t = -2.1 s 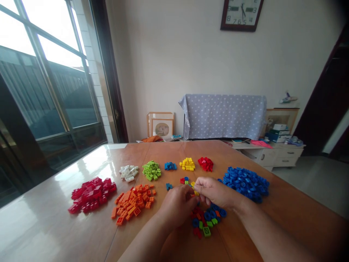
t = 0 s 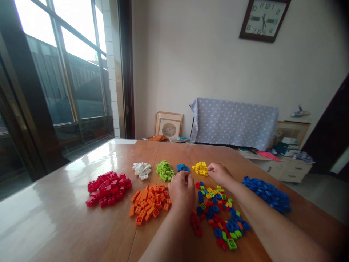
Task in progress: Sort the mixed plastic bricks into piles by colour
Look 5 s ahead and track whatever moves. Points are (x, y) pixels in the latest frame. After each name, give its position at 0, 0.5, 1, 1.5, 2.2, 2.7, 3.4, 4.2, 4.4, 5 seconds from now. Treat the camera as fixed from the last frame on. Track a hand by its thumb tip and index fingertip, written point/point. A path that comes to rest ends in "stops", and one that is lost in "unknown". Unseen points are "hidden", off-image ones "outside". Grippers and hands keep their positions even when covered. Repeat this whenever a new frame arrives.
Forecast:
small yellow brick: (210, 190) (210, 190) (209, 181) (205, 174) hidden hidden hidden hidden hidden hidden
small yellow brick: hidden hidden (210, 190) (210, 190) (210, 190) (207, 184) (207, 177) (209, 175) (209, 175) hidden
right hand: (210, 173)/(208, 172) (217, 193)/(216, 193) (213, 181)/(211, 179) (207, 178)/(206, 178) (209, 183)/(210, 183) (211, 184)/(214, 189) (210, 180)/(211, 180) (215, 174)/(213, 169) (215, 174)/(213, 168) (220, 187)/(225, 190)

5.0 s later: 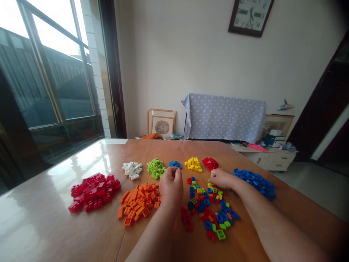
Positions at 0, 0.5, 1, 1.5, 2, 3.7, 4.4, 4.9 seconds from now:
small yellow brick: (210, 183) (202, 166) (206, 168) (206, 169) (206, 169) (205, 170) hidden hidden
right hand: (211, 181)/(216, 183) (206, 167)/(204, 165) (214, 169)/(214, 172) (209, 173)/(205, 170) (210, 173)/(208, 174) (207, 168)/(205, 165) (203, 178)/(203, 178) (201, 185)/(202, 187)

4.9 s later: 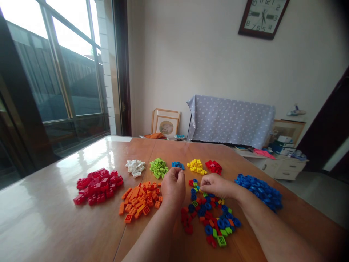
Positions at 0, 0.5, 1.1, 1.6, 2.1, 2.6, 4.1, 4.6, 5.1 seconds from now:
small yellow brick: (201, 190) (204, 185) (205, 171) (203, 172) (204, 173) hidden hidden hidden hidden
right hand: (203, 188)/(204, 190) (205, 183)/(207, 182) (209, 169)/(207, 166) (208, 174)/(203, 170) unknown

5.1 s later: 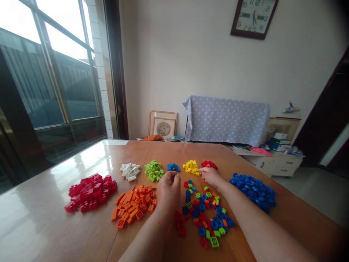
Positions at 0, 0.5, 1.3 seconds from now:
right hand: (203, 174)/(198, 171) (208, 174)/(206, 173) (202, 172)/(199, 170)

